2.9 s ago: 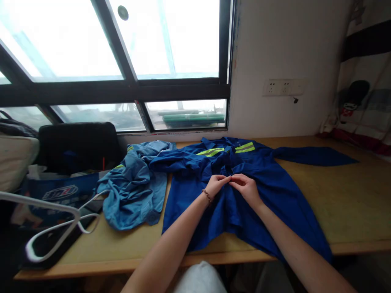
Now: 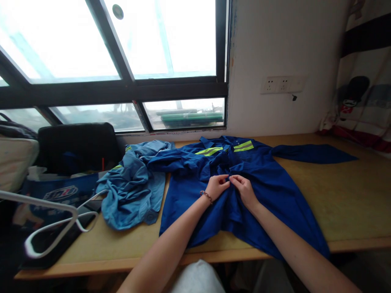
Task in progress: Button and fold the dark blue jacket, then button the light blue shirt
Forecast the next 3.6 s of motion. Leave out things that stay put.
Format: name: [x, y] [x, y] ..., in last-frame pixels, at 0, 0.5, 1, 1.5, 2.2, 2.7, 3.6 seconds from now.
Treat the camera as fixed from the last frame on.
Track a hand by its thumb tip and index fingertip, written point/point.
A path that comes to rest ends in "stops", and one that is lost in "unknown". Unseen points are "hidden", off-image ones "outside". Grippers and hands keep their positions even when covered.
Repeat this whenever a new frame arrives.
left hand: [231, 183]/[231, 179] [230, 185]/[228, 186] [233, 189]/[230, 183] [237, 190]/[234, 187] [227, 184]/[223, 187] [220, 176]/[217, 179] [223, 177]/[220, 180]
right hand: [231, 179]/[229, 179] [230, 181]/[228, 180] [238, 174]/[238, 175] [247, 168]/[246, 169] [229, 190]/[228, 191] [225, 186]/[221, 183] [227, 183]/[225, 185]

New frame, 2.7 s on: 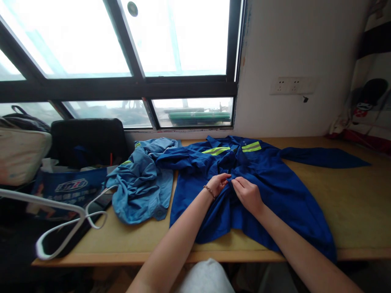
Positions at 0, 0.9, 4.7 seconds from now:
dark blue jacket with reflective stripes: [243, 194] [243, 193] [251, 186]
right hand: [235, 185]/[230, 182] [237, 182]/[235, 184] [266, 216]/[259, 199]

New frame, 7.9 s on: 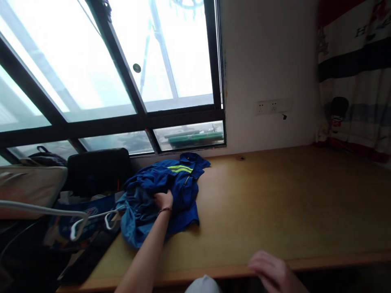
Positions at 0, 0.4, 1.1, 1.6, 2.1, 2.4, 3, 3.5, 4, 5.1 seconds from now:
left hand: [171, 190]/[160, 193] [219, 190]/[218, 182] [227, 199]/[229, 201] [225, 203]/[228, 204] [225, 203]/[227, 205] [226, 203]/[228, 205] [226, 203]/[228, 205] [226, 204]/[228, 205] [209, 191]/[209, 183] [213, 196]/[217, 188]
right hand: [257, 274]/[248, 275] [232, 190]/[228, 189] [234, 197]/[230, 195] stops

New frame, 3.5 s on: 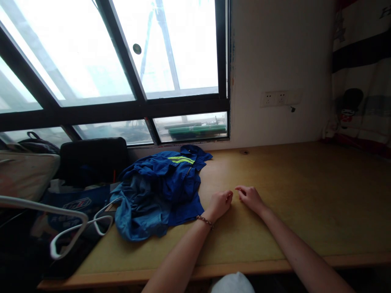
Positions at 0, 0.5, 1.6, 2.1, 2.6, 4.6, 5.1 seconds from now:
dark blue jacket with reflective stripes: [171, 180] [171, 180] hidden [260, 210] [250, 180] [247, 211] [248, 221]
left hand: [231, 195]/[233, 197] [213, 181]/[214, 173] [219, 184]/[223, 178] [198, 191]/[198, 193] [191, 168]/[185, 160] [207, 276]/[207, 261] unknown

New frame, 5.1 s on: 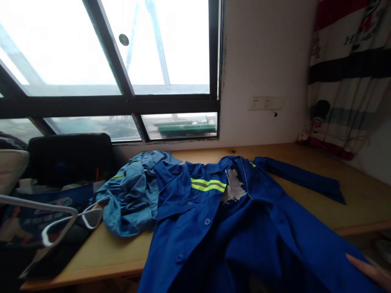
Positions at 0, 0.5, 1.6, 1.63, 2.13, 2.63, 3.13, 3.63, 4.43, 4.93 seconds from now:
dark blue jacket with reflective stripes: [230, 214] [231, 224] [220, 210] [220, 210] [223, 206] [226, 207] [224, 207] [223, 204] stops

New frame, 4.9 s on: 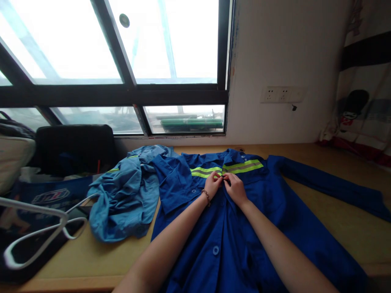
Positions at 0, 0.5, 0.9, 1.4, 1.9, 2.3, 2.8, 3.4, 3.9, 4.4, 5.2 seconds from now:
left hand: [225, 178]/[220, 178] [222, 178]/[218, 177] [221, 177]/[217, 176] [222, 179]/[217, 175] [224, 177]/[219, 173] [220, 171]/[218, 166] [218, 168]/[216, 164] [218, 191]/[218, 190] [223, 192]/[219, 191] [222, 189]/[218, 190] [220, 191]/[213, 186]
right hand: [227, 181]/[222, 177] [225, 180]/[221, 179] [226, 179]/[222, 178] [227, 180]/[220, 173] [229, 179]/[225, 173] [226, 194]/[225, 188] [231, 189]/[228, 184] [226, 185]/[223, 184] [223, 189]/[220, 188] [223, 191]/[222, 192] [222, 191]/[217, 187]

